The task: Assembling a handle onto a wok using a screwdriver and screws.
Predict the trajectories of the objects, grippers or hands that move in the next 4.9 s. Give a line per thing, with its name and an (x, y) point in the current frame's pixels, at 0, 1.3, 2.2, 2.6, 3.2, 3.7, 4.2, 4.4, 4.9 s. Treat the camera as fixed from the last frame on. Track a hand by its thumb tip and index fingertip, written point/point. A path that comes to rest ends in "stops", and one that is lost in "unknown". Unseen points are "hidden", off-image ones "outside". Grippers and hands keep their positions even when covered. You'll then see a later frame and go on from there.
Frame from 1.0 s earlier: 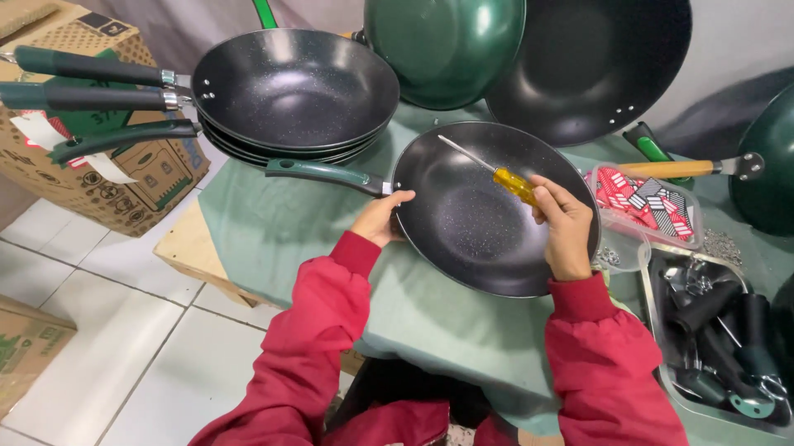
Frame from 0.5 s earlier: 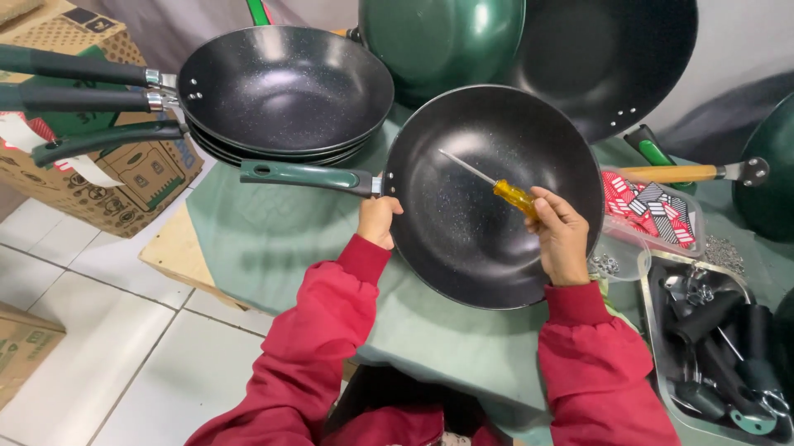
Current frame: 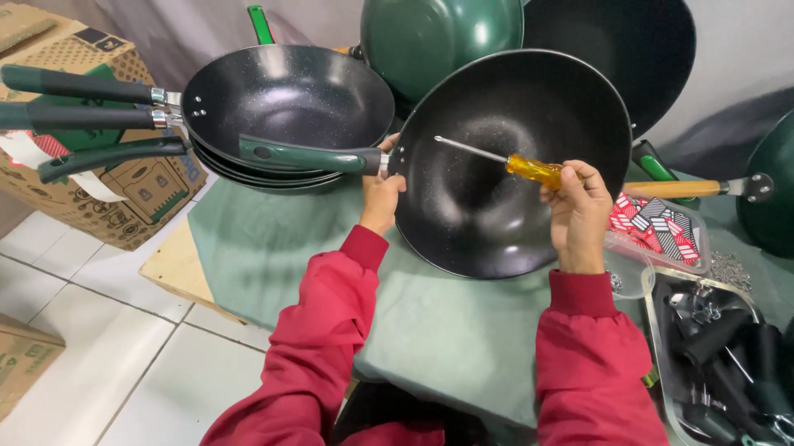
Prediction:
black wok with green handle: (511, 165) (546, 176) (525, 186) (517, 187) (512, 161) (521, 166) (520, 169) stops
yellow-handled screwdriver: (511, 162) (514, 166) (510, 165) (505, 164) (495, 161) (496, 165) (496, 163) (498, 164) (499, 169)
left hand: (405, 186)/(399, 135) (434, 171)/(445, 125) (426, 163)/(438, 125) (437, 144)/(436, 115) (425, 124)/(426, 109) (419, 127)/(430, 115) stops
right hand: (566, 167)/(567, 162) (564, 175)/(567, 172) (560, 177)/(565, 172) (551, 178)/(556, 174) (531, 182)/(539, 170) (525, 189)/(537, 168) (532, 191)/(546, 159) (540, 189)/(550, 159) (534, 195)/(539, 169)

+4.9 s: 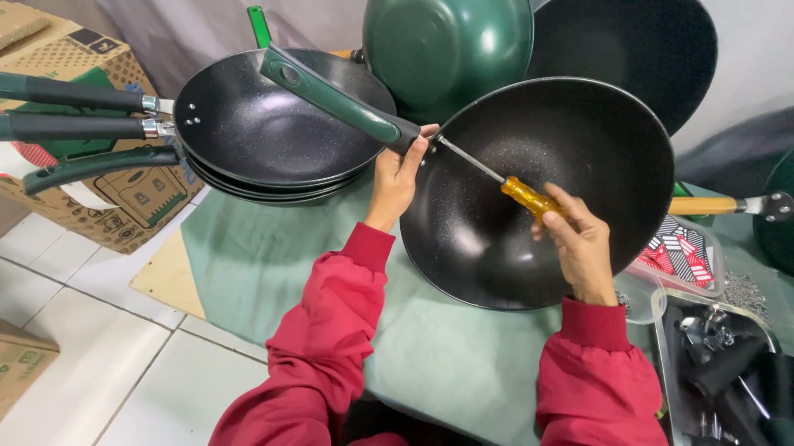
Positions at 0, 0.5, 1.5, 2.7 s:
right hand: (545, 215)/(551, 185) (538, 220)/(546, 189) (564, 208)/(573, 184) (566, 212)/(573, 188)

